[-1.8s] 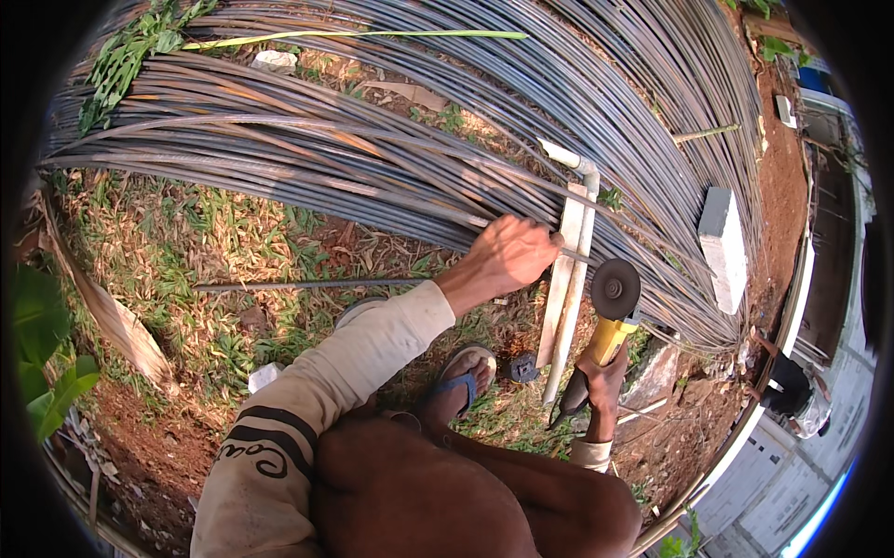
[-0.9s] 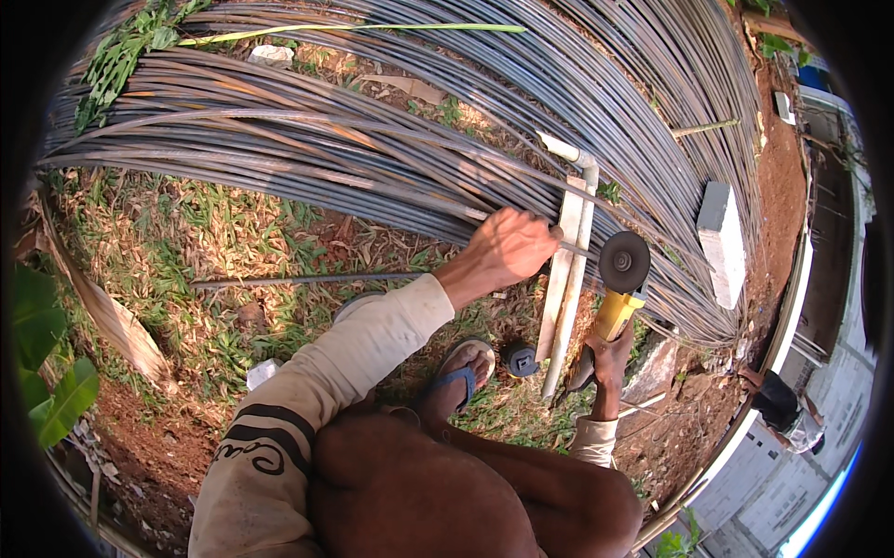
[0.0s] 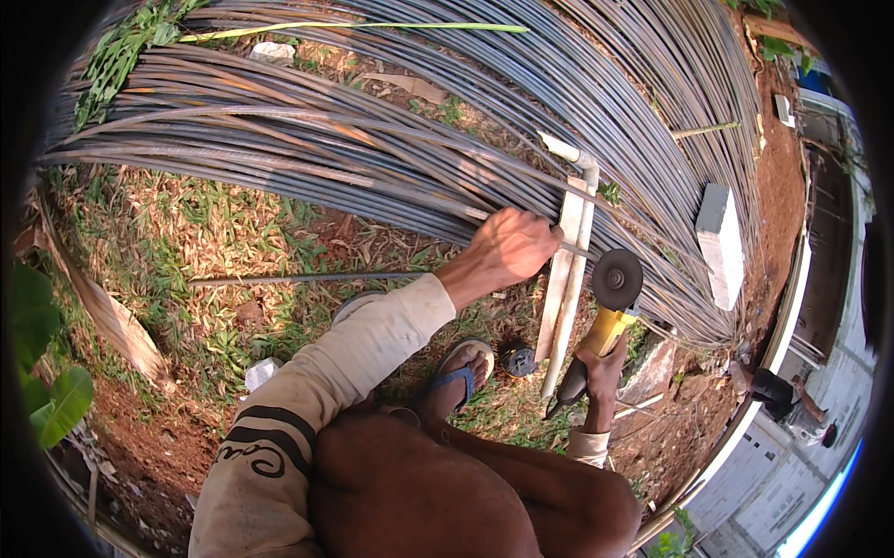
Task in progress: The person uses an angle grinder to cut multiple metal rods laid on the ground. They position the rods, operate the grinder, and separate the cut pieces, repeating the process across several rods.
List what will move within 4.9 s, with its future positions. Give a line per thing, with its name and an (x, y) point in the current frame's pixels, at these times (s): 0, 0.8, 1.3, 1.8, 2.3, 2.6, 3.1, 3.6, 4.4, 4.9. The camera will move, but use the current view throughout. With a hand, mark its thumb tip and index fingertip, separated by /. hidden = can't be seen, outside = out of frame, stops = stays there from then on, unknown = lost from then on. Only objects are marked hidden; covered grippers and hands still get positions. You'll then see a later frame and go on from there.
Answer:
yellow angle grinder: (603, 332) (600, 336) (608, 324) (612, 318) (603, 334) (614, 312) (601, 337) (612, 317) stops
right hand: (581, 347)/(600, 323) (576, 350)/(595, 328) (585, 338)/(603, 317) (589, 333)/(607, 313) (580, 348)/(597, 327) (591, 328)/(609, 307) (576, 351)/(595, 330) (586, 333)/(605, 310) stops

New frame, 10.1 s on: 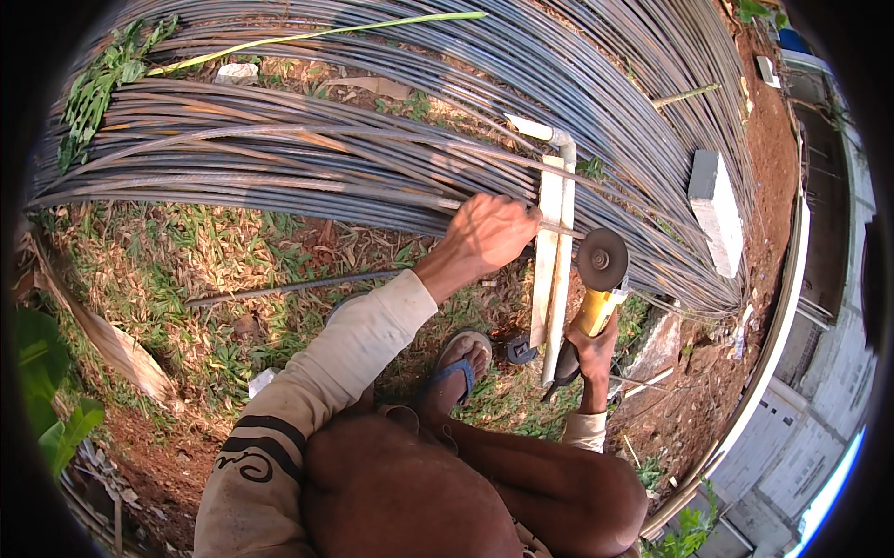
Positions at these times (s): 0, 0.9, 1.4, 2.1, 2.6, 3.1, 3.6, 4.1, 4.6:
yellow angle grinder: (594, 312) (595, 309) (596, 308) (601, 298) (596, 310) (604, 292) (595, 313) (601, 302) (604, 294)
right hand: (570, 328)/(588, 303) (572, 323)/(591, 298) (570, 321)/(590, 299) (577, 316)/(595, 292) (573, 325)/(590, 302) (580, 309)/(602, 281) (573, 329)/(589, 305) (578, 320)/(594, 295) (581, 313)/(599, 286)

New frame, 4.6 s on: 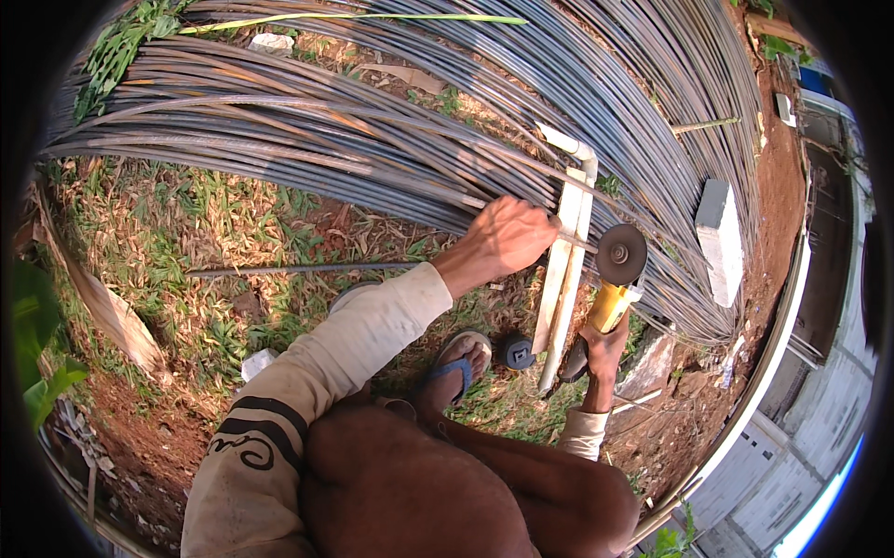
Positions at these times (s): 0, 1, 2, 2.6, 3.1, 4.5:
yellow angle grinder: (608, 308) (605, 313) (599, 324) (598, 325) (609, 306) (649, 348)
long steel rebar: (377, 172) (372, 172) (376, 171) (375, 171) (375, 171) (467, 190)
left hand: (542, 234)/(534, 235) (543, 234)/(534, 234) (543, 235)/(536, 231) (543, 233)/(534, 234) (544, 231)/(532, 233) (566, 392)/(571, 367)
right hand: (583, 325)/(603, 300) (583, 326)/(604, 302) (579, 336)/(594, 315) (577, 339)/(595, 317) (588, 322)/(610, 297) (620, 351)/(620, 340)

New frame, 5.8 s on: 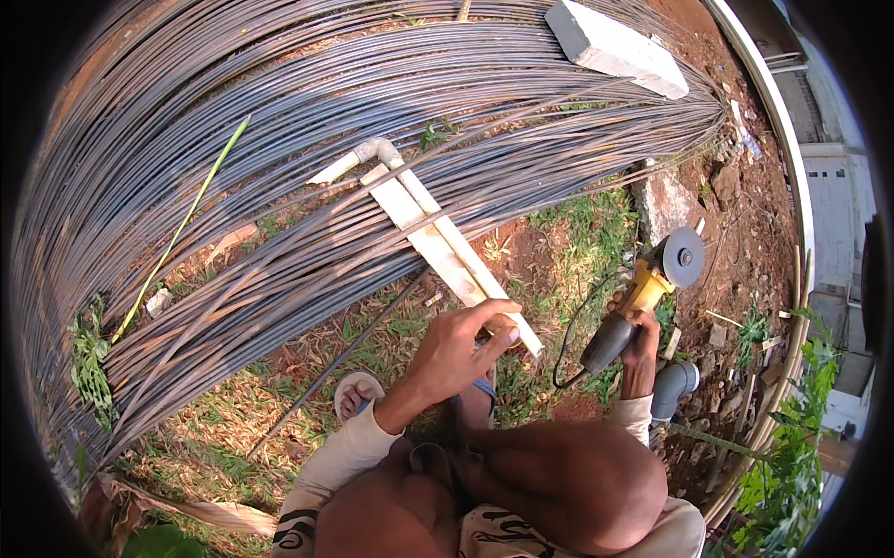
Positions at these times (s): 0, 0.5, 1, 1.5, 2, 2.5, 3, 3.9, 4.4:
yellow angle grinder: (641, 296) (578, 300) (564, 309) stops
long steel rebar: (319, 282) (319, 282) (309, 291) (307, 290) (290, 298) (232, 319) (170, 295) (352, 279) (324, 254)
short rebar piece: hidden hidden hidden hidden (564, 186) (634, 132) (629, 164) (731, 204) (647, 254)
left hand: (511, 334)/(512, 307) (349, 271)/(340, 251) (352, 271)/(341, 258) (355, 272)/(339, 262) (358, 272)/(340, 268) (322, 282)/(294, 279) (255, 227)/(231, 239) (340, 265)/(324, 272) (326, 224)/(307, 233)
right hand: (634, 309)/(629, 283) (564, 310)/(570, 297) (548, 315)/(559, 305) (544, 326)/(558, 315) (608, 265)/(637, 246) (659, 141)/(682, 122) (655, 178)/(675, 199) (632, 209)/(653, 210) (638, 265)/(647, 252)

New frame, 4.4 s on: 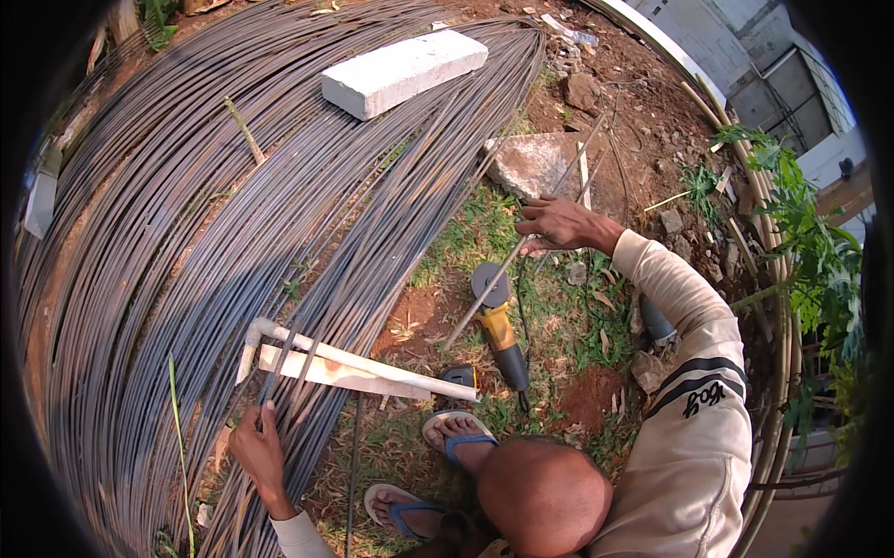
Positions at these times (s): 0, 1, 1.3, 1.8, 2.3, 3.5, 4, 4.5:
long steel rebar: (270, 432) (265, 438) (262, 439) (259, 452) (286, 445) stops
short rebar piece: (528, 234) (559, 221) (560, 236) (571, 224) (558, 183) (581, 178) (610, 152) (542, 214)
short rebar piece: (566, 198) (566, 198) (577, 217) (564, 220) (538, 207) (556, 209) (575, 199) (400, 340)
short dark rebar piece: (352, 481) (352, 481) (352, 481) (352, 481) (352, 481) (360, 535) (351, 537) (353, 530)
left hand: (266, 403)/(261, 415) (268, 422)/(264, 423) (269, 421)/(264, 422) (272, 417)/(265, 417) (256, 523)/(248, 521) outside outside (369, 557)/outside
right hand: (525, 252)/(528, 231) (567, 226)/(576, 227) (555, 228)/(574, 233) (563, 228)/(565, 236) (549, 179)/(547, 181) (567, 180)/(570, 183) (614, 129)/(599, 141) (507, 237)/(494, 251)

